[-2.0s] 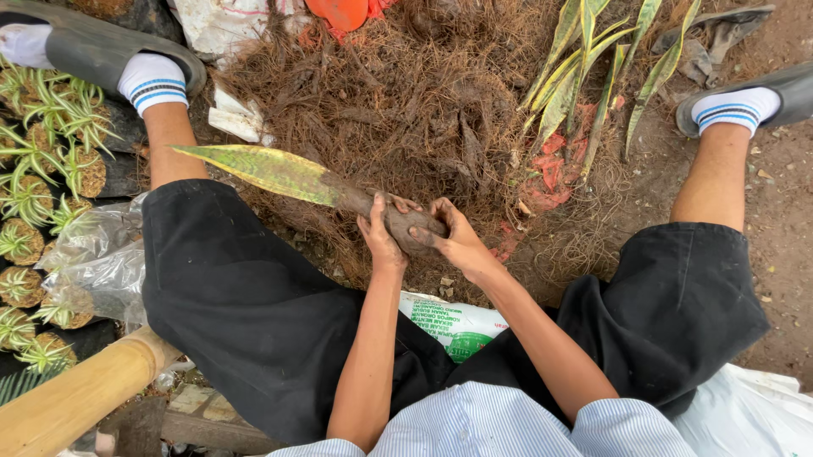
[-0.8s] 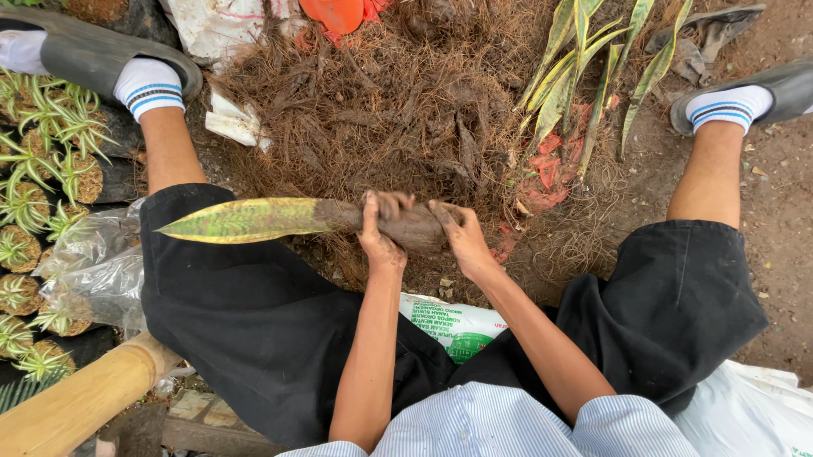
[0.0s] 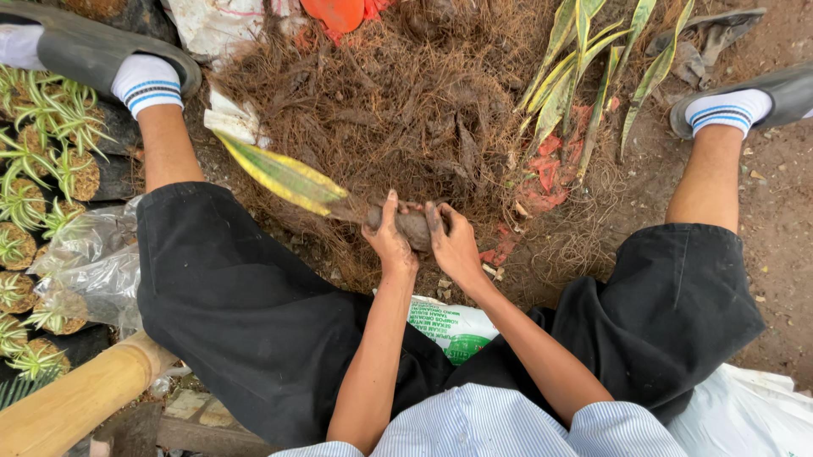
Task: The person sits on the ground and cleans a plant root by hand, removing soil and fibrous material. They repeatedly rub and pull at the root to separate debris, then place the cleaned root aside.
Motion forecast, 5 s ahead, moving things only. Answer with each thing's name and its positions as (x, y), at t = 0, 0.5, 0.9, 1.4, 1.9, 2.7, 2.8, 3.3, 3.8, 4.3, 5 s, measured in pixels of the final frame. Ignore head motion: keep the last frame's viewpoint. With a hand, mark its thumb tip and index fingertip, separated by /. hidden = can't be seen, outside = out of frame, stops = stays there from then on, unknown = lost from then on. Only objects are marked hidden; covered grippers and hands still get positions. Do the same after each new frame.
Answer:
snake plant leaf with mud-covered root: (340, 202) (338, 197) (333, 182) (331, 185) (324, 193) (324, 200) (329, 204) (332, 220) (331, 230) (330, 223) (345, 214)
left hand: (393, 191)/(392, 200) (396, 188)/(390, 197) (396, 190)/(387, 192) (400, 193)/(388, 190) (395, 191)/(389, 190) (398, 196)/(391, 192) (401, 200)/(394, 191) (386, 204)/(388, 206) (382, 201)/(377, 212) (372, 195)/(373, 208) (383, 190)/(381, 207)
right hand: (428, 205)/(430, 223) (430, 208)/(435, 221) (442, 206)/(440, 212) (433, 206)/(432, 223) (440, 206)/(433, 212) (434, 208)/(428, 225) (437, 211)/(432, 216) (442, 203)/(435, 205) (441, 202)/(437, 205) (447, 207)/(432, 214) (455, 196)/(442, 200)

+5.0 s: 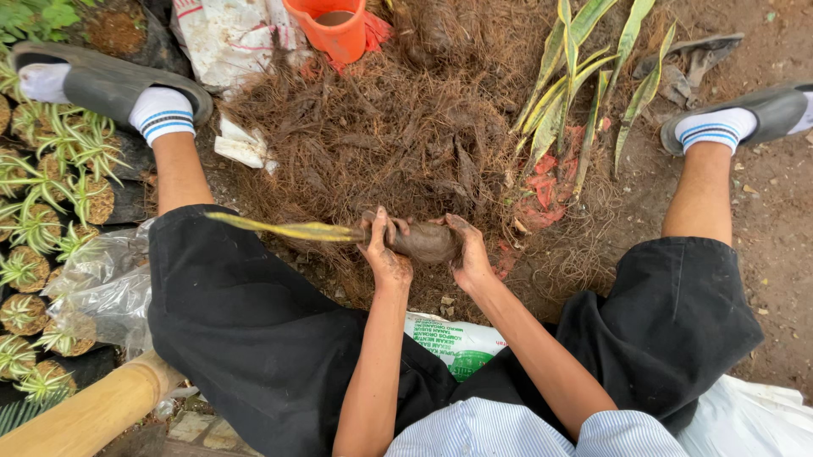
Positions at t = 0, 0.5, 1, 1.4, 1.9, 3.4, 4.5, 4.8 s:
snake plant leaf with mud-covered root: (346, 234) (343, 222) (345, 215) (341, 215) (343, 202) (330, 217) (322, 196) (318, 177)
left hand: (382, 210)/(380, 226) (377, 202)/(378, 218) (380, 205)/(370, 209) (380, 203)/(373, 211) (387, 189)/(389, 201) (359, 192)/(361, 203) (386, 190)/(376, 187) (394, 182)/(378, 186)
right hand: (451, 215)/(439, 219) (450, 217)/(438, 218) (453, 220)/(439, 220) (438, 212)/(425, 223) (463, 198)/(449, 194) (450, 179)/(440, 195) (436, 186)/(434, 194) (420, 189)/(427, 214)

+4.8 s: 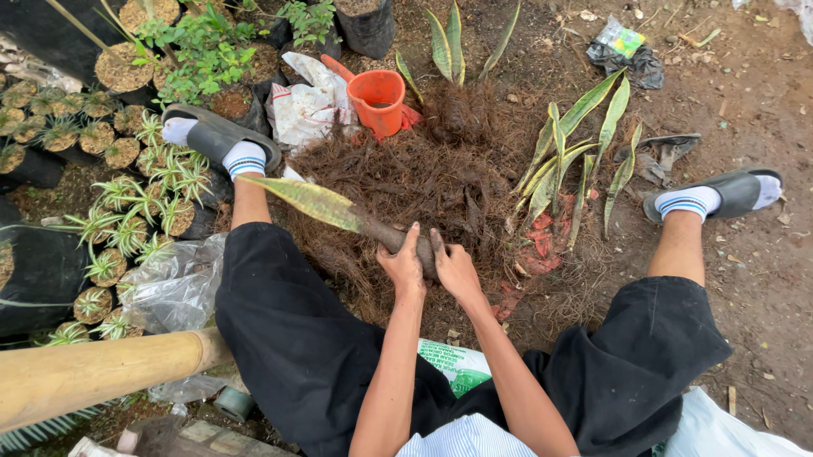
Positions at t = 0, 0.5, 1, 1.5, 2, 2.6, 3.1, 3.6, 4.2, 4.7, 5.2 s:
snake plant leaf with mud-covered root: (356, 218) (360, 213) (365, 214) (368, 221) (358, 232) (357, 227) (356, 221) (351, 231) (358, 241) (358, 245) (352, 245)
left hand: (414, 222)/(401, 227) (421, 225)/(407, 228) (423, 225)/(412, 230) (417, 226)/(410, 232) (401, 226)/(403, 232) (410, 225)/(400, 229) (415, 227)/(403, 232) (399, 223)/(398, 234) (400, 225)/(397, 234) (394, 224)/(393, 242) (397, 226)/(394, 240)

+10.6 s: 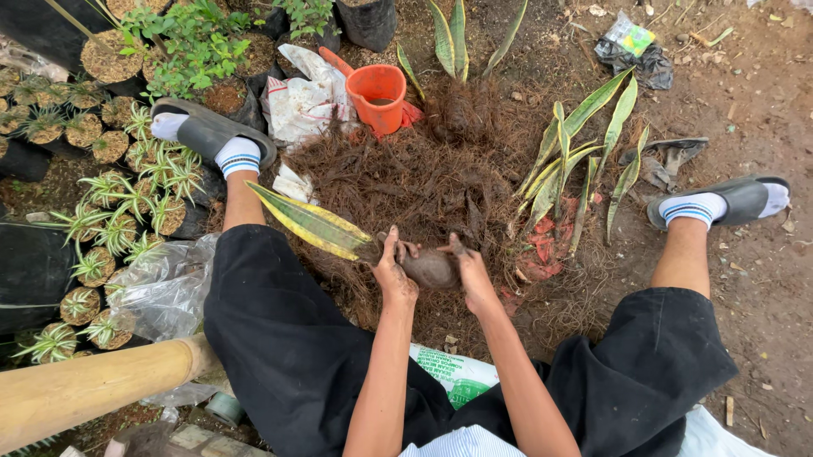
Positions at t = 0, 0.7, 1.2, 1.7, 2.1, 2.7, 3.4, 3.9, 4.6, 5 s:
snake plant leaf with mud-covered root: (358, 245) (357, 237) (353, 228) (356, 232) (358, 234) (354, 228) (351, 232) (357, 238) (356, 258) (360, 237)
left hand: (393, 227)/(393, 247) (391, 226)/(399, 240) (409, 226)/(407, 231) (411, 230)/(408, 237) (410, 231)/(399, 235) (410, 231)/(399, 237) (409, 235)/(394, 233) (394, 234)/(391, 234) (387, 232)/(379, 237) (399, 234)/(392, 234)
right hand: (453, 233)/(437, 252) (442, 242)/(442, 276) (443, 244)/(448, 277) (439, 244)/(442, 280) (442, 242)/(432, 274) (438, 244)/(435, 276) (432, 249)/(436, 244) (468, 238)/(450, 244) (461, 247)/(445, 249) (470, 238)/(446, 250)

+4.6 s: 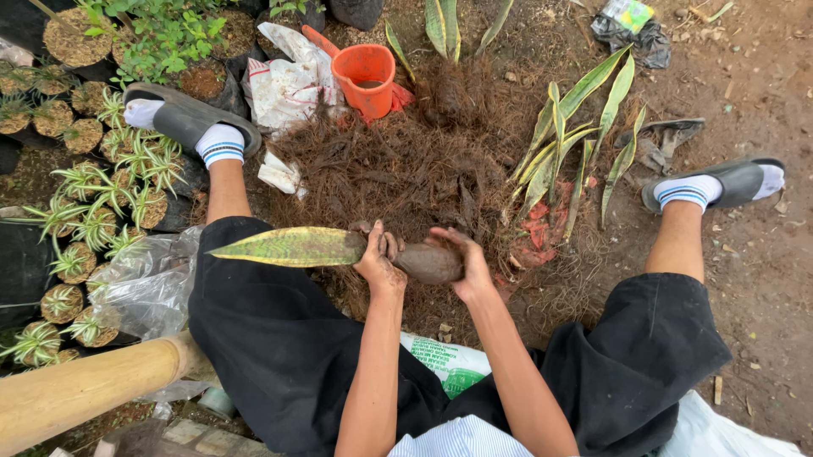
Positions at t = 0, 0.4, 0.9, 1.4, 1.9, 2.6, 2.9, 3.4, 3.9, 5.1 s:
snake plant leaf with mud-covered root: (346, 246) (349, 224) (363, 221) (355, 227) (350, 231) (348, 224) (349, 235) (350, 238) (352, 233) (340, 241)
left hand: (377, 219)/(369, 224) (390, 221)/(383, 220) (399, 218)/(393, 214) (390, 217)/(385, 225) (386, 220)/(379, 224) (384, 218)/(367, 223) (385, 219)/(381, 235) (381, 219)/(373, 229) (390, 218)/(383, 230) (382, 219)/(370, 233)
right hand: (454, 231)/(438, 234) (463, 222)/(438, 235) (442, 239)/(433, 237) (438, 240)/(432, 230) (468, 221)/(449, 229) (435, 237)/(438, 247) (433, 254)/(427, 263) (430, 239)/(416, 257) (439, 239)/(427, 242) (427, 240)/(414, 257)

